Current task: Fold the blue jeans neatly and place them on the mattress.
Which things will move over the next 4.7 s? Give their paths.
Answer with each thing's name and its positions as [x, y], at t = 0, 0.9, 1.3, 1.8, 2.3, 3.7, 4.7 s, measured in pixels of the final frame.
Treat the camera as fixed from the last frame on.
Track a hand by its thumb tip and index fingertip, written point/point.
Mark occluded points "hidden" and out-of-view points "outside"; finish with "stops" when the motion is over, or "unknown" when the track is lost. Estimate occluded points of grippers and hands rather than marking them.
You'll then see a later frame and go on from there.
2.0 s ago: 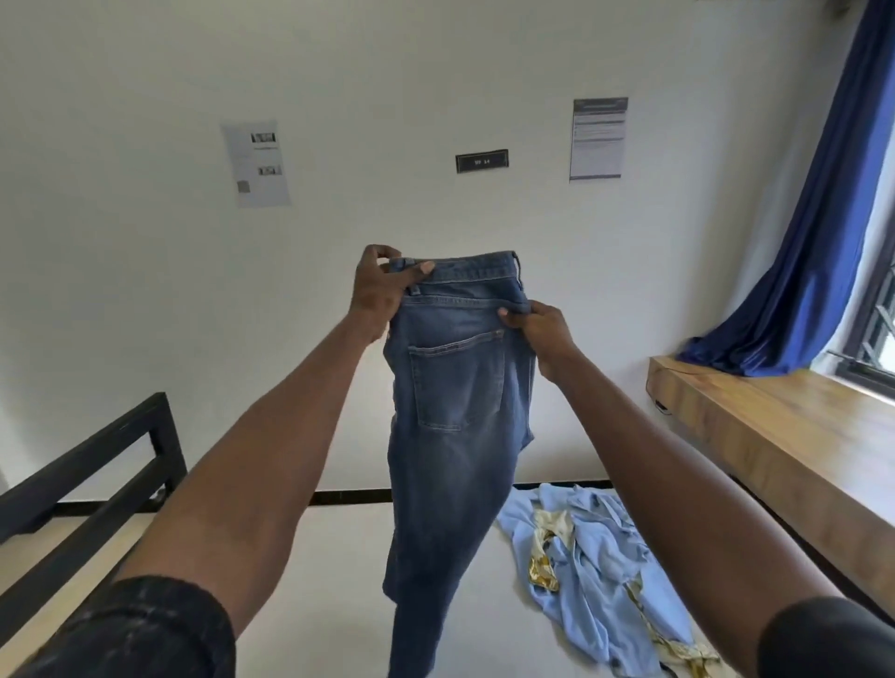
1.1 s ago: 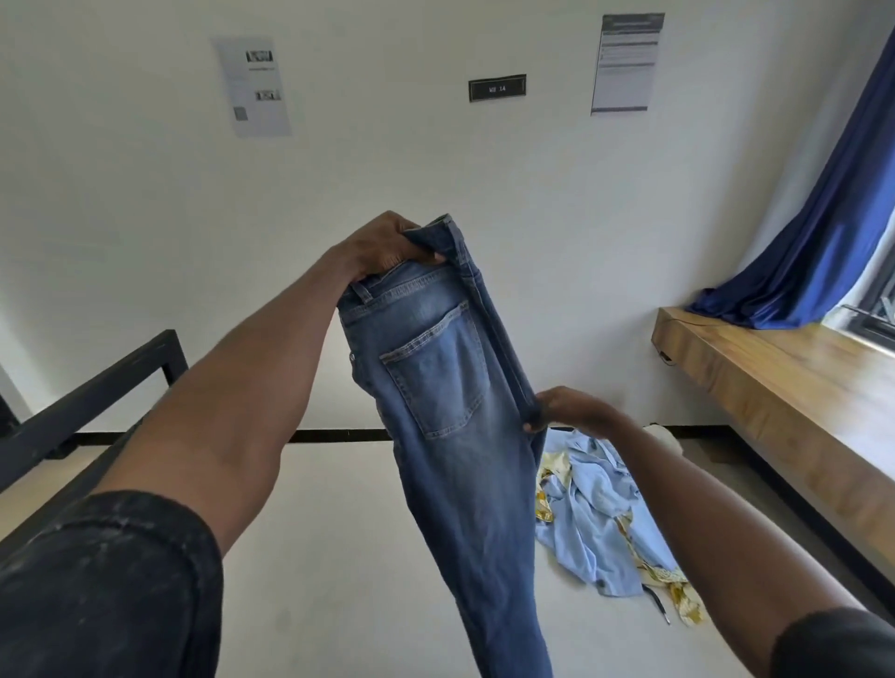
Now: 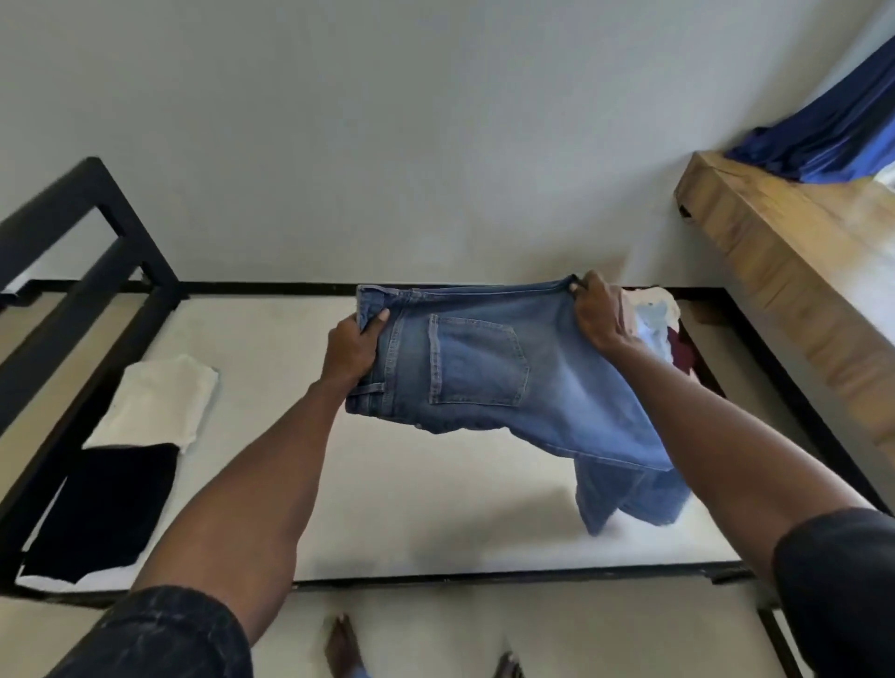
blue jeans: [538, 370] [331, 469] [356, 463] [373, 468] [391, 467] [402, 469] [400, 471]
left hand: [387, 311]/[380, 336] [207, 459]/[201, 453] [302, 480]/[298, 461] [398, 485]/[392, 469] [498, 521]/[494, 495] [507, 522]/[496, 497] [492, 523]/[488, 497]
right hand: [579, 282]/[585, 293] [326, 476]/[328, 457] [332, 485]/[339, 460] [411, 496]/[409, 498] [549, 511]/[556, 519] [567, 528]/[568, 532] [556, 509]/[564, 516]

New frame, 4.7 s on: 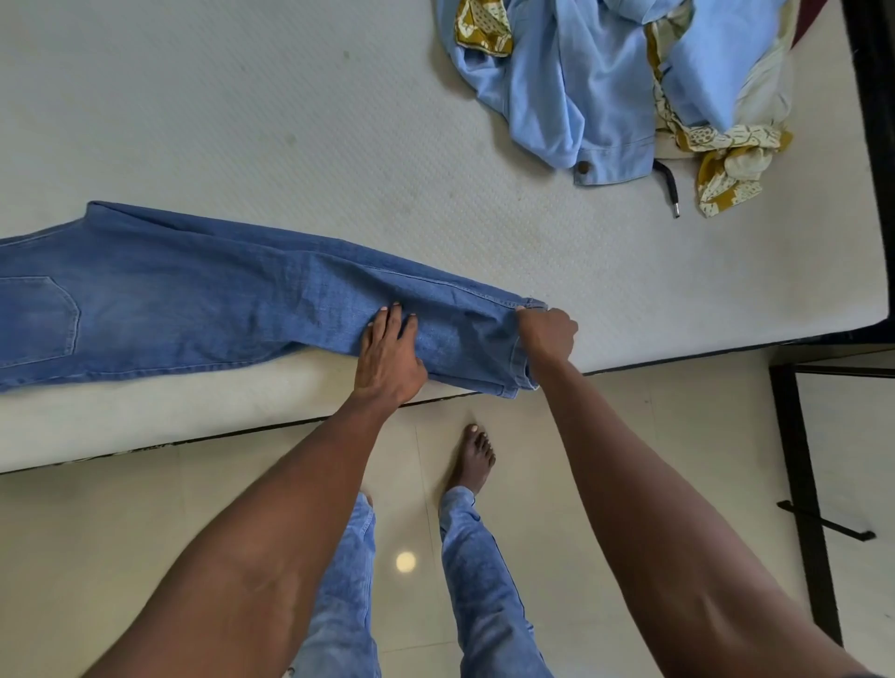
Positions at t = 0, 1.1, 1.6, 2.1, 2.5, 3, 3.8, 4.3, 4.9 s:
blue jeans: [224, 296] [239, 288] [239, 287] [253, 287] [258, 288] [141, 291] [121, 294] [132, 290] [134, 294]
left hand: [415, 352]/[408, 310] [378, 302]/[356, 267] [392, 314]/[366, 254] [463, 301]/[437, 263] [460, 309]/[437, 263] [322, 233]/[340, 247] [223, 303]/[177, 255] [290, 299]/[258, 259] [289, 299]/[264, 258]
right hand: [522, 315]/[537, 321] [516, 233]/[519, 218] [559, 213]/[569, 188] [547, 271]/[588, 250] [533, 280]/[545, 274] [278, 319]/[290, 299] [307, 288]/[333, 246] [316, 289]/[336, 245] [348, 285]/[372, 283]

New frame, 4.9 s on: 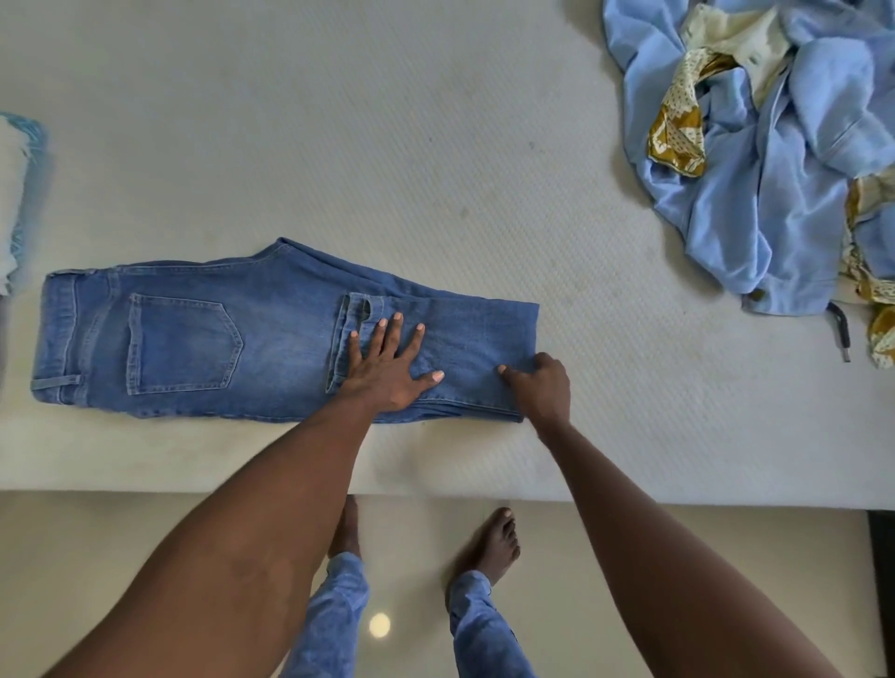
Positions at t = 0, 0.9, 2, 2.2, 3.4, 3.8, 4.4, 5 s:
blue jeans: [294, 340] [243, 340] [268, 341] [253, 333] [174, 334] [200, 337] [193, 338] [182, 354]
left hand: [442, 371]/[418, 323] [132, 311]/[138, 322] [219, 367]/[195, 316] [170, 325]/[181, 313] outside [32, 315]/[32, 336] [42, 324]/[57, 342] [12, 353]/[40, 363]
right hand: [504, 369]/[523, 369] [199, 335]/[244, 300] [283, 337]/[298, 331] [195, 331]/[209, 325] [53, 336]/[58, 284] [85, 336]/[95, 288] [101, 325]/[162, 324] [56, 360]/[114, 345]

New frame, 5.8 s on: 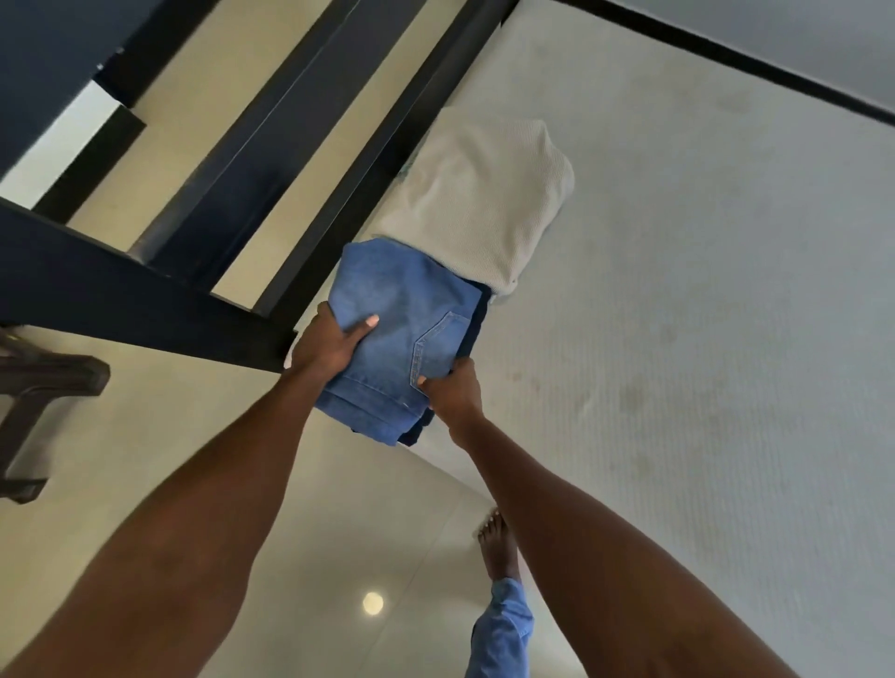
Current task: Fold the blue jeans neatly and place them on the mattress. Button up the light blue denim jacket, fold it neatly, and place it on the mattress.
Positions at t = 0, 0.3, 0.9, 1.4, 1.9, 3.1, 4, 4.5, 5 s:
left hand: [380, 314]/[341, 310] [393, 328]/[338, 273] [403, 393]/[369, 308] [419, 400]/[384, 325] outside/[669, 619] outside outside outside outside
right hand: [414, 375]/[434, 365] [416, 367]/[446, 303] [430, 367]/[441, 283] [518, 377]/[519, 322] outside outside outside outside outside

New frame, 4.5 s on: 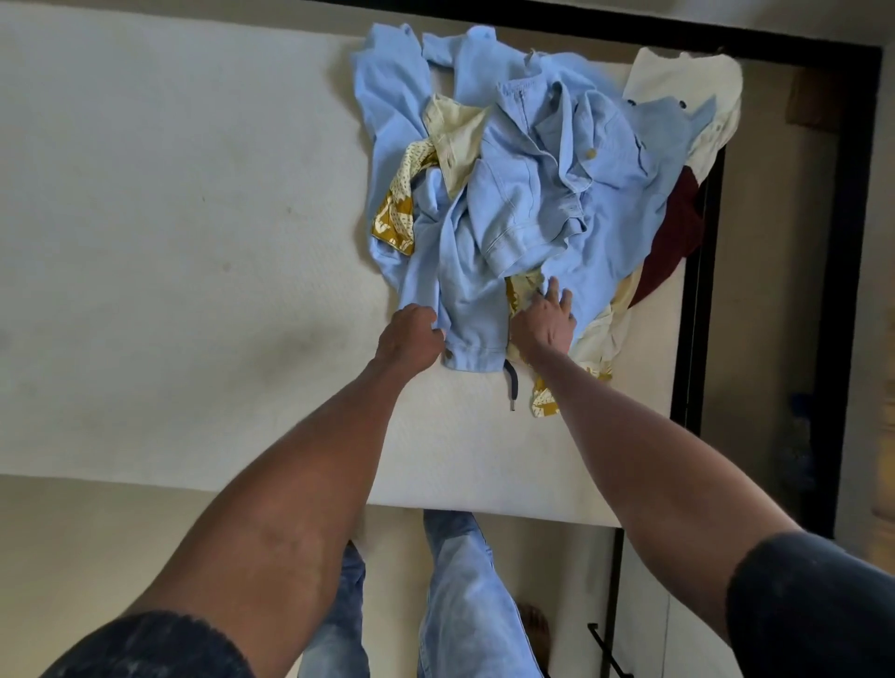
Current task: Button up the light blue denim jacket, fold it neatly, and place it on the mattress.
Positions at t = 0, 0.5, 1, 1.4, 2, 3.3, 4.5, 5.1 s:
light blue denim jacket: [552, 196] [497, 246] [320, 313] outside outside outside outside outside
left hand: [437, 327]/[433, 326] [450, 302]/[444, 315] [92, 547]/[116, 547] outside unknown
right hand: [531, 314]/[534, 293] [387, 437]/[372, 451] [202, 324]/[175, 320] outside outside unknown

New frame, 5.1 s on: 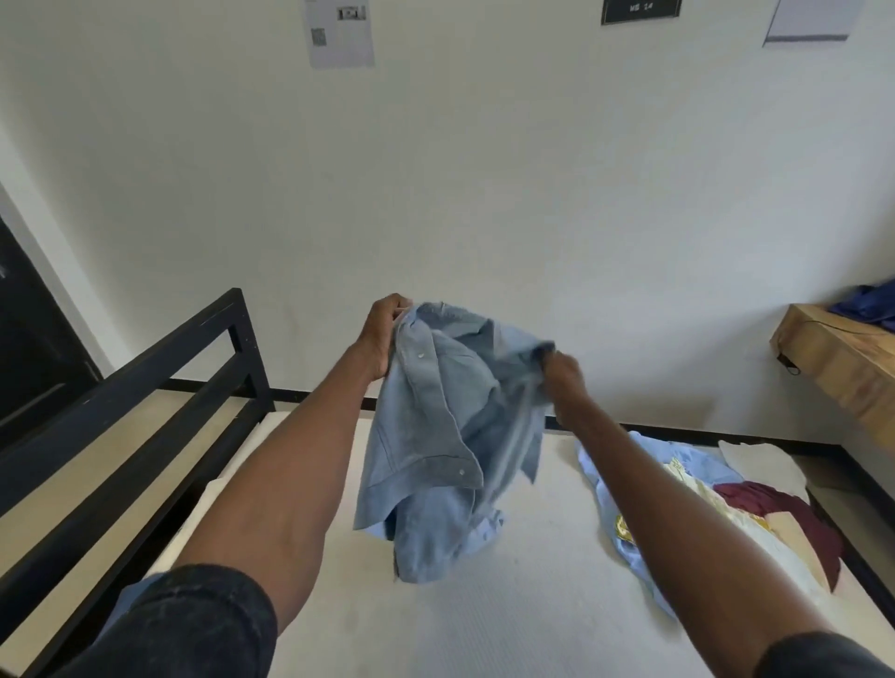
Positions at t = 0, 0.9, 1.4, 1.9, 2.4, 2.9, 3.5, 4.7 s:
light blue denim jacket: [447, 426] [520, 465] [511, 462] [572, 502] [608, 508] [637, 556] [508, 629] [519, 527]
left hand: [419, 310]/[422, 322] [517, 343]/[524, 347] [527, 393]/[529, 383] [560, 422]/[545, 409] [555, 442]/[540, 441] [521, 404]/[521, 408] [536, 434]/[558, 444] [380, 407]/[382, 415]
right hand: [541, 352]/[528, 370] [550, 342]/[561, 337] [561, 321]/[556, 343] [601, 359]/[578, 335] [745, 387]/[732, 386] [738, 477]/[740, 468] [539, 555]/[532, 507] [648, 433]/[637, 412]

